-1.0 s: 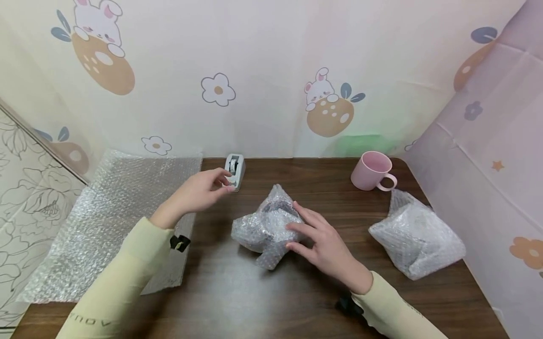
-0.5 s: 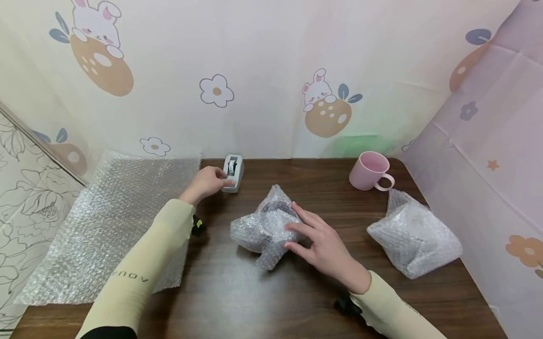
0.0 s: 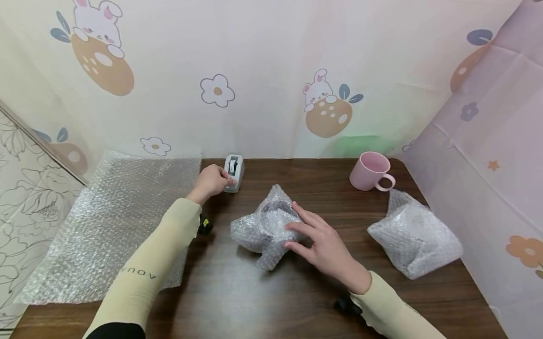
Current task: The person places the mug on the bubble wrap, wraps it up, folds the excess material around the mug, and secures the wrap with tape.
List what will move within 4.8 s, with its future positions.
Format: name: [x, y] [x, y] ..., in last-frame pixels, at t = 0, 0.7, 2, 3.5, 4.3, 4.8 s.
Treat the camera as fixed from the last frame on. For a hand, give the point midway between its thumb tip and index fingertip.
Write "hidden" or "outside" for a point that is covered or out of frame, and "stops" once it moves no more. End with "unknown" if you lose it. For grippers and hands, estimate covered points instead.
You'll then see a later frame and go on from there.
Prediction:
left hand: [238, 183] [237, 182] [238, 180] [236, 187] [235, 188] [234, 194]

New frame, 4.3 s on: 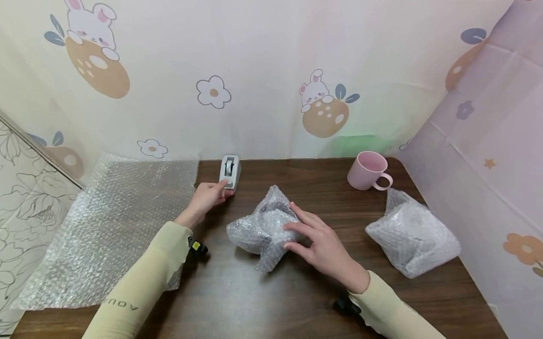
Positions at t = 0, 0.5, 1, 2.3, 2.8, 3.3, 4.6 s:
left hand: [233, 189] [232, 195] [241, 183] [292, 213] [293, 215] [294, 219] [296, 212]
right hand: [292, 239] [292, 239] [291, 239] [292, 239] [296, 202] [294, 207] [292, 210]

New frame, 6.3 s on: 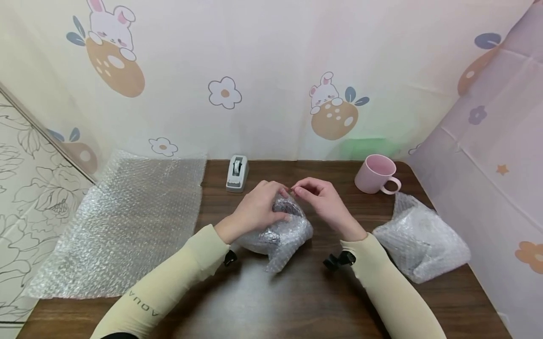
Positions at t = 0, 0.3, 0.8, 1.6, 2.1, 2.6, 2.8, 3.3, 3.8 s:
left hand: [298, 210] [296, 205] [297, 206] [289, 202] [290, 202] [285, 200] [276, 202] [265, 223] [275, 225]
right hand: [302, 191] [295, 193] [289, 193] [287, 193] [287, 205] [286, 197] [293, 190] [318, 219] [318, 236]

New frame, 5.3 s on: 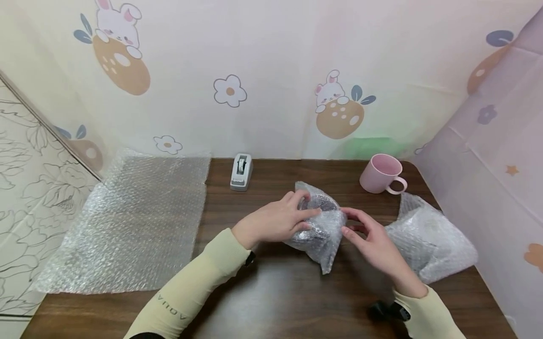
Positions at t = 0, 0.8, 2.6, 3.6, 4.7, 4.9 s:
bubble-wrapped mug bundle: [317, 224] [339, 218] [360, 215] hidden [357, 213] [358, 214]
bubble wrap sheet: [136, 220] [136, 220] [134, 223] [180, 250] [234, 257] [240, 256]
left hand: [324, 220] [349, 217] [188, 216] [189, 238] [235, 250] [239, 249]
right hand: [349, 218] [357, 212] [374, 217] unknown

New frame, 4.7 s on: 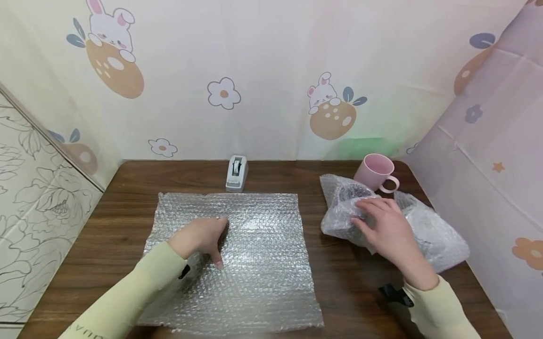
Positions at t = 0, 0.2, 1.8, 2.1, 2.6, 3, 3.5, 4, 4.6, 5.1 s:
bubble wrap sheet: [231, 256] [237, 256] [264, 254] [264, 254] [264, 254] [264, 255] [264, 255] [258, 257] stops
pink mug: [374, 172] [374, 172] hidden [375, 166] [363, 139] [323, 165] [286, 211] [271, 233] [262, 240] [259, 250]
left hand: [231, 251] [235, 250] [264, 247] [264, 248] [264, 247] [264, 247] [260, 245] [225, 212] [202, 209] [203, 210]

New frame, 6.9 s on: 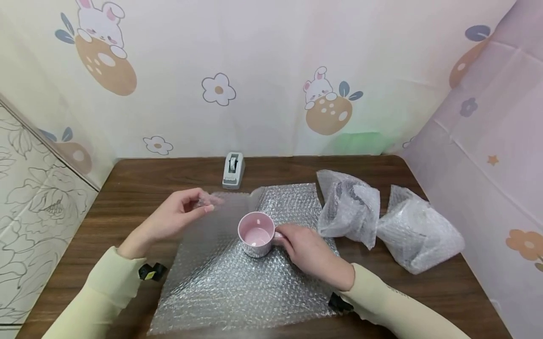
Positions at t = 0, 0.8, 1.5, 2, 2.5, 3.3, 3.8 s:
bubble wrap sheet: [253, 262] [267, 269] [269, 269] [268, 267] [266, 265] [277, 262] [283, 259]
left hand: [219, 210] [267, 244] [261, 247] [253, 242] [216, 266] [241, 254] [247, 225]

